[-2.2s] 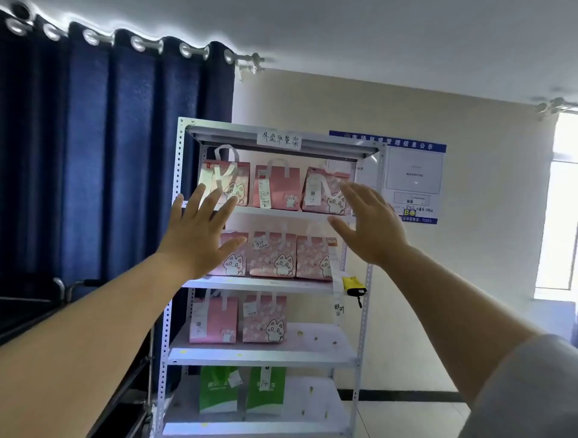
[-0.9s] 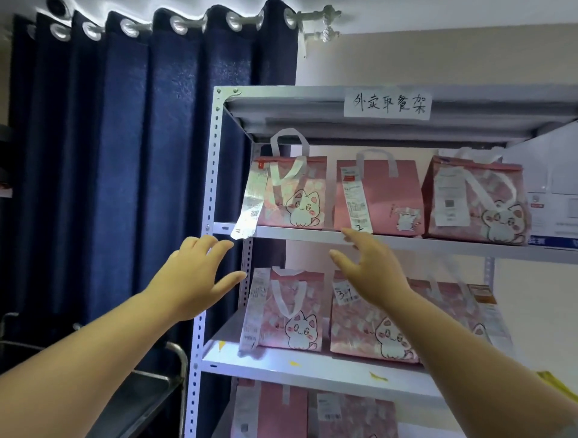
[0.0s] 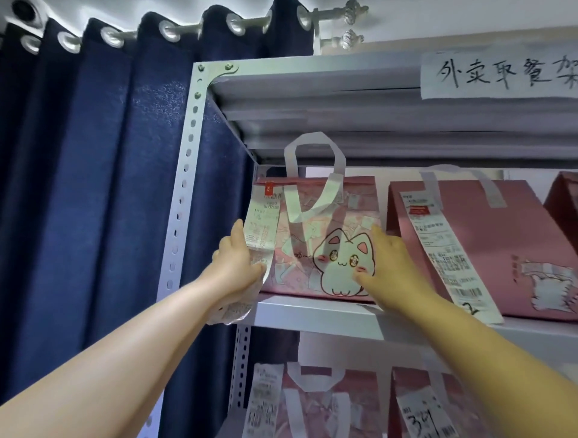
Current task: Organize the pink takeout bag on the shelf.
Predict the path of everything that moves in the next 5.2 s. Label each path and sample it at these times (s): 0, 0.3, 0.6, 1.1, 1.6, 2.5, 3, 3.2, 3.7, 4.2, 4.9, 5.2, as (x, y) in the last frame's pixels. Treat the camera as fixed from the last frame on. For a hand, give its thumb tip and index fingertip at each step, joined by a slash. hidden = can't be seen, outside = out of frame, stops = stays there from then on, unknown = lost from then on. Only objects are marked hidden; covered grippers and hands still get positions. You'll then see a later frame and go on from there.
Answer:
pink cat-print takeout bag with receipt marked 3: (318, 238) (316, 236) (324, 226) (320, 226) (315, 235) (273, 230) stops
plain pink takeout bag with receipt marked 2: (483, 248) (483, 248) (483, 248) (483, 248) (483, 248) (483, 248) (475, 249) (481, 244) (477, 245) (471, 247) stops
left hand: (262, 263)/(239, 218) (257, 270)/(254, 248) (256, 261)/(265, 236) (245, 251)/(257, 235) (243, 244)/(223, 217) (447, 266)/(413, 228) (447, 273)/(421, 262) (449, 279)/(439, 267) (450, 274)/(440, 260) (472, 255)/(433, 234) outside outside
right hand: (353, 270)/(365, 226) (361, 270)/(370, 219) (369, 267)/(376, 228) (366, 266)/(379, 221) (364, 266)/(369, 236) (532, 265)/(555, 224) (521, 275)/(548, 225) (530, 278)/(558, 226) (531, 279)/(555, 228) (558, 267)/(577, 235) outside outside

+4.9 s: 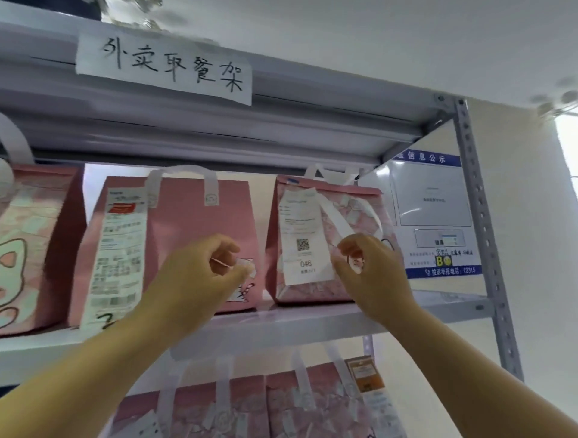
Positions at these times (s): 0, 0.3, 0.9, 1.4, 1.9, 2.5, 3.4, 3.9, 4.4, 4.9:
pink cat-print takeout bag with receipt 046: (330, 242) (330, 242) (337, 242) (336, 242) (339, 255) stops
left hand: (252, 265)/(245, 254) (295, 257)/(275, 225) (300, 264)/(304, 238) (297, 262)/(282, 233) (252, 286)/(237, 266) outside outside outside outside outside
right hand: (332, 257)/(338, 247) (370, 253)/(386, 221) (368, 260)/(386, 225) (374, 254)/(395, 223) (354, 252)/(364, 241) outside outside outside outside outside

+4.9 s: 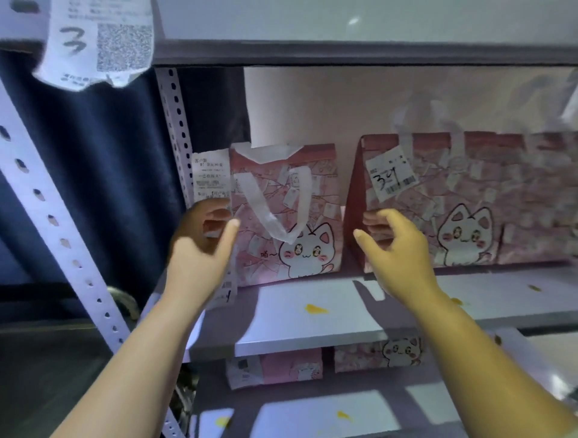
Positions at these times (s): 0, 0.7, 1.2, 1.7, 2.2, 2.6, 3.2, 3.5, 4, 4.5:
pink cat-print takeout bag with handwritten label: (429, 200) (411, 205) (411, 205) (419, 206) stops
left hand: (236, 218)/(233, 211) (371, 223)/(366, 197) (361, 227)/(360, 201) (363, 233)/(360, 204) (444, 231)/(433, 211) (521, 258)/(523, 246) (571, 248)/(573, 235) outside outside outside
right hand: (356, 229)/(362, 217) (475, 225)/(488, 202) (479, 223)/(489, 187) (487, 226)/(495, 190) (558, 245)/(564, 223) outside outside outside outside outside

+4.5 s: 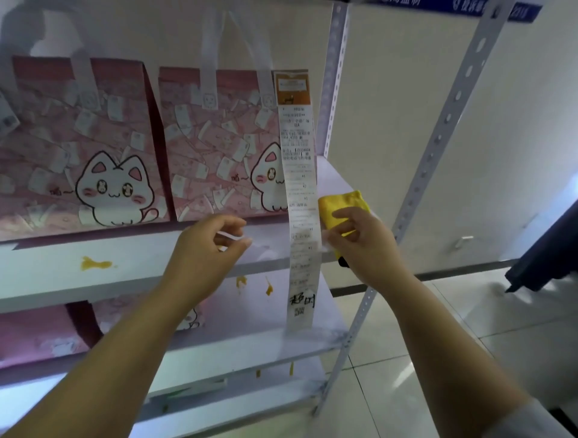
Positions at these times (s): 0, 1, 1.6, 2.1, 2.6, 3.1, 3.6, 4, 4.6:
pink cat-print takeout bag with long orange-topped receipt: (235, 144) (249, 143) (251, 153) (346, 342) outside outside outside outside outside
left hand: (249, 235)/(248, 223) (191, 158)/(175, 134) (164, 155)/(144, 111) (221, 330)/(195, 271) outside outside outside outside outside
right hand: (324, 229)/(331, 213) (315, 146)/(316, 157) (353, 154)/(343, 157) (546, 367)/(548, 359) outside unknown

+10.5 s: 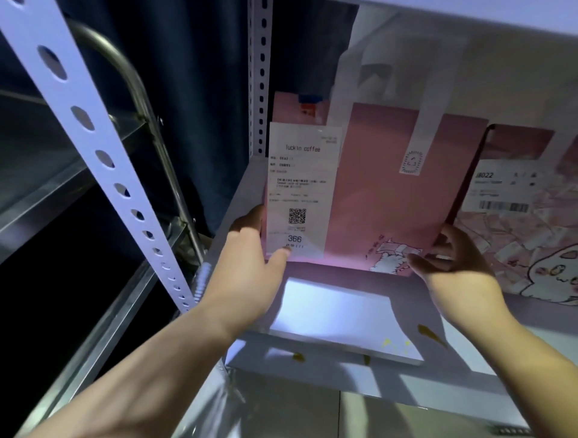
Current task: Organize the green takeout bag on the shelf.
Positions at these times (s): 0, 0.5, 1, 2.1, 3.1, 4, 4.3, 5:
plain pink takeout bag with receipt 366: (370, 190) (346, 188) (342, 185) (342, 185) (342, 185) (342, 185) hidden hidden
pink cat-print takeout bag with label JB022: (526, 217) (526, 217) (526, 217) (560, 217) (567, 218) (538, 287) hidden hidden
left hand: (284, 244)/(277, 218) (280, 233)/(270, 192) (351, 283)/(338, 256) (492, 266)/(473, 241) (486, 280)/(466, 243) outside (339, 425)/(336, 418) (307, 330)/(294, 312)
right hand: (406, 255)/(425, 227) (376, 254)/(401, 227) (442, 288)/(448, 268) outside outside outside (390, 422)/(392, 410) (361, 342)/(378, 325)

